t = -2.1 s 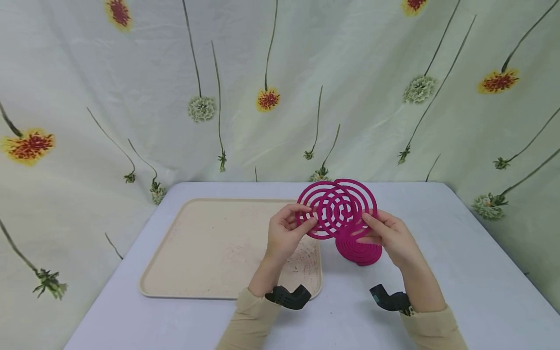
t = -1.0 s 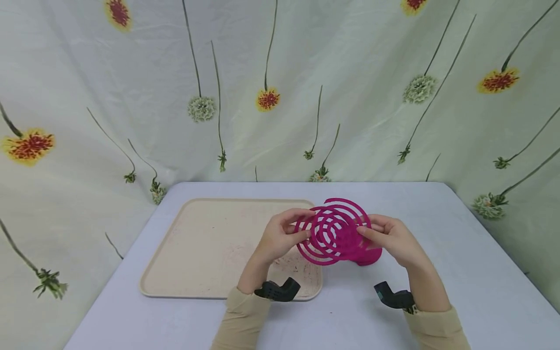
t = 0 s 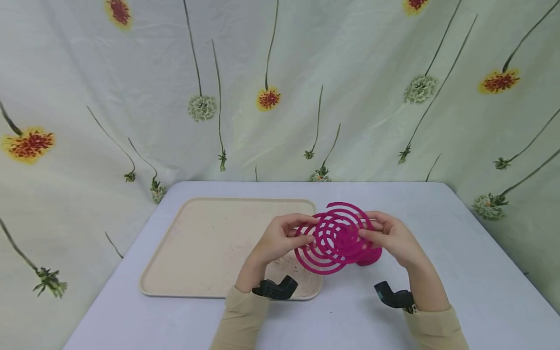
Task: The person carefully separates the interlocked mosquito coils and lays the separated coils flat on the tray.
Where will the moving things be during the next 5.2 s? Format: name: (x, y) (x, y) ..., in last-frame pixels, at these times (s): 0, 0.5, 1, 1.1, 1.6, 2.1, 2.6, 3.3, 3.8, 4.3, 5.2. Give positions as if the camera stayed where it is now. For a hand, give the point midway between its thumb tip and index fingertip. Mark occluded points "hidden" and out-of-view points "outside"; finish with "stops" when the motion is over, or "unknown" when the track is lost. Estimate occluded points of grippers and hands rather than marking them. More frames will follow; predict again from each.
magenta spiral mosquito coil: (320, 245) (322, 237) (320, 216) (322, 218) (304, 218) (284, 213) (262, 218) (256, 221) stops
magenta spiral mosquito coil: (346, 232) (350, 231) (351, 212) (350, 213) (348, 214) (333, 218) (314, 225) (302, 221) (298, 220) stops
left hand: (304, 228) (305, 224) (299, 209) (299, 211) (282, 210) (260, 206) (236, 206) (233, 211) (229, 208) (230, 203) (296, 217)
right hand: (347, 224) (347, 222) (352, 208) (352, 207) (359, 208) (344, 211) (321, 217) (308, 209) (303, 213) (307, 213) (358, 217)

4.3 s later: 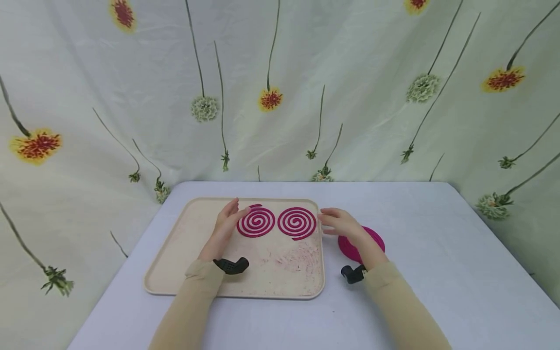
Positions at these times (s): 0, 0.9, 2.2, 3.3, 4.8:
magenta spiral mosquito coil: (362, 244) (362, 244) (363, 245) (353, 230) (322, 211)
magenta spiral mosquito coil: (362, 244) (362, 244) (363, 245) (353, 230) (323, 211)
left hand: (232, 203) (298, 217) (337, 237) (318, 220) (306, 210)
right hand: (309, 213) (360, 216) (368, 232) (358, 211) (315, 207)

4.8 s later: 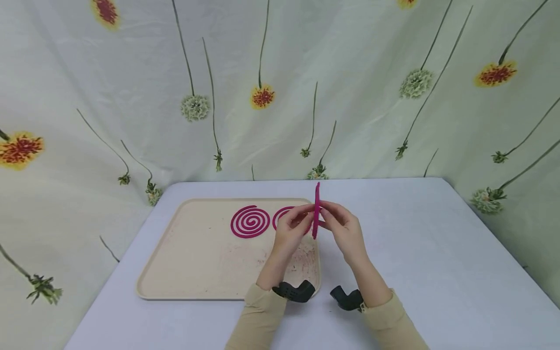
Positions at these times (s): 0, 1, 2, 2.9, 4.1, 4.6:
magenta spiral mosquito coil: (316, 211) (322, 221) (324, 228) (325, 233) (323, 236) (321, 237)
magenta spiral mosquito coil: (317, 211) (324, 221) (327, 228) (328, 233) stops
left hand: (301, 209) (308, 220) (309, 226) (311, 230) (310, 233) (310, 225)
right hand: (310, 207) (313, 214) (314, 220) (314, 230) (314, 234) (313, 230)

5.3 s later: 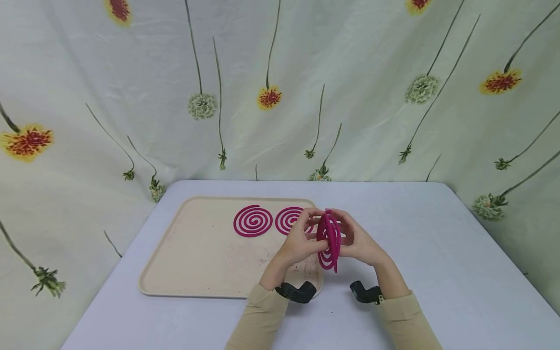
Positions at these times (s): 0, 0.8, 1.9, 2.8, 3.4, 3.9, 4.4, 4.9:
magenta spiral mosquito coil: (326, 240) (324, 239) (329, 234) (327, 228) (324, 227) (321, 225) (319, 232) (321, 233)
magenta spiral mosquito coil: (333, 240) (335, 239) (338, 234) (336, 231) (339, 231) (338, 229) (346, 238) (345, 238)
left hand: (315, 225) (313, 222) (317, 224) (314, 220) (312, 220) (308, 217) (300, 222) (302, 222)
right hand: (316, 228) (318, 230) (323, 226) (326, 227) (328, 227) (330, 222) (336, 227) (338, 227)

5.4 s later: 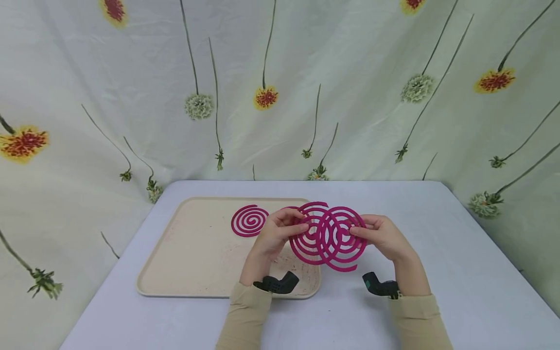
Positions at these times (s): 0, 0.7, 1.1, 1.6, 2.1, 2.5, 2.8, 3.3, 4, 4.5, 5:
magenta spiral mosquito coil: (313, 233) (310, 235) (309, 242) (304, 211) (311, 240) (311, 217) (312, 203) (318, 254) (306, 212) (312, 212) (311, 239)
magenta spiral mosquito coil: (342, 238) (342, 243) (340, 244) (336, 210) (342, 249) (340, 224) (344, 208) (349, 241) (340, 204) (349, 212) (348, 235)
left hand: (293, 219) (297, 224) (297, 234) (290, 206) (299, 233) (298, 213) (298, 205) (302, 241) (285, 202) (291, 205) (298, 229)
right hand: (337, 226) (338, 233) (333, 232) (335, 206) (336, 241) (336, 218) (341, 206) (343, 233) (336, 206) (339, 221) (341, 233)

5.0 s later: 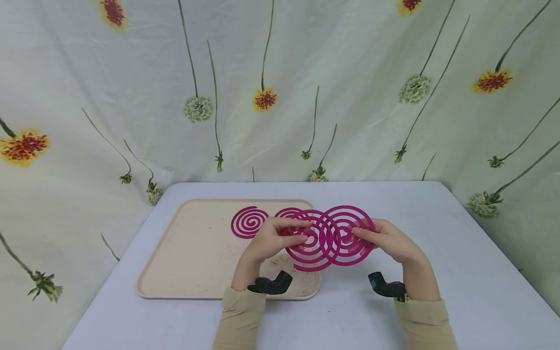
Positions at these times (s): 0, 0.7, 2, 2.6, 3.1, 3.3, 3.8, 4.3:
magenta spiral mosquito coil: (311, 240) (306, 200) (303, 200) (305, 231) (302, 202) (304, 199) (308, 232) (300, 203)
magenta spiral mosquito coil: (347, 235) (344, 200) (343, 203) (347, 238) (345, 206) (347, 204) (352, 239) (345, 209)
left hand: (297, 230) (290, 202) (281, 196) (291, 223) (285, 198) (285, 198) (296, 223) (286, 200)
right hand: (340, 234) (335, 204) (340, 202) (342, 234) (339, 208) (340, 207) (343, 233) (340, 203)

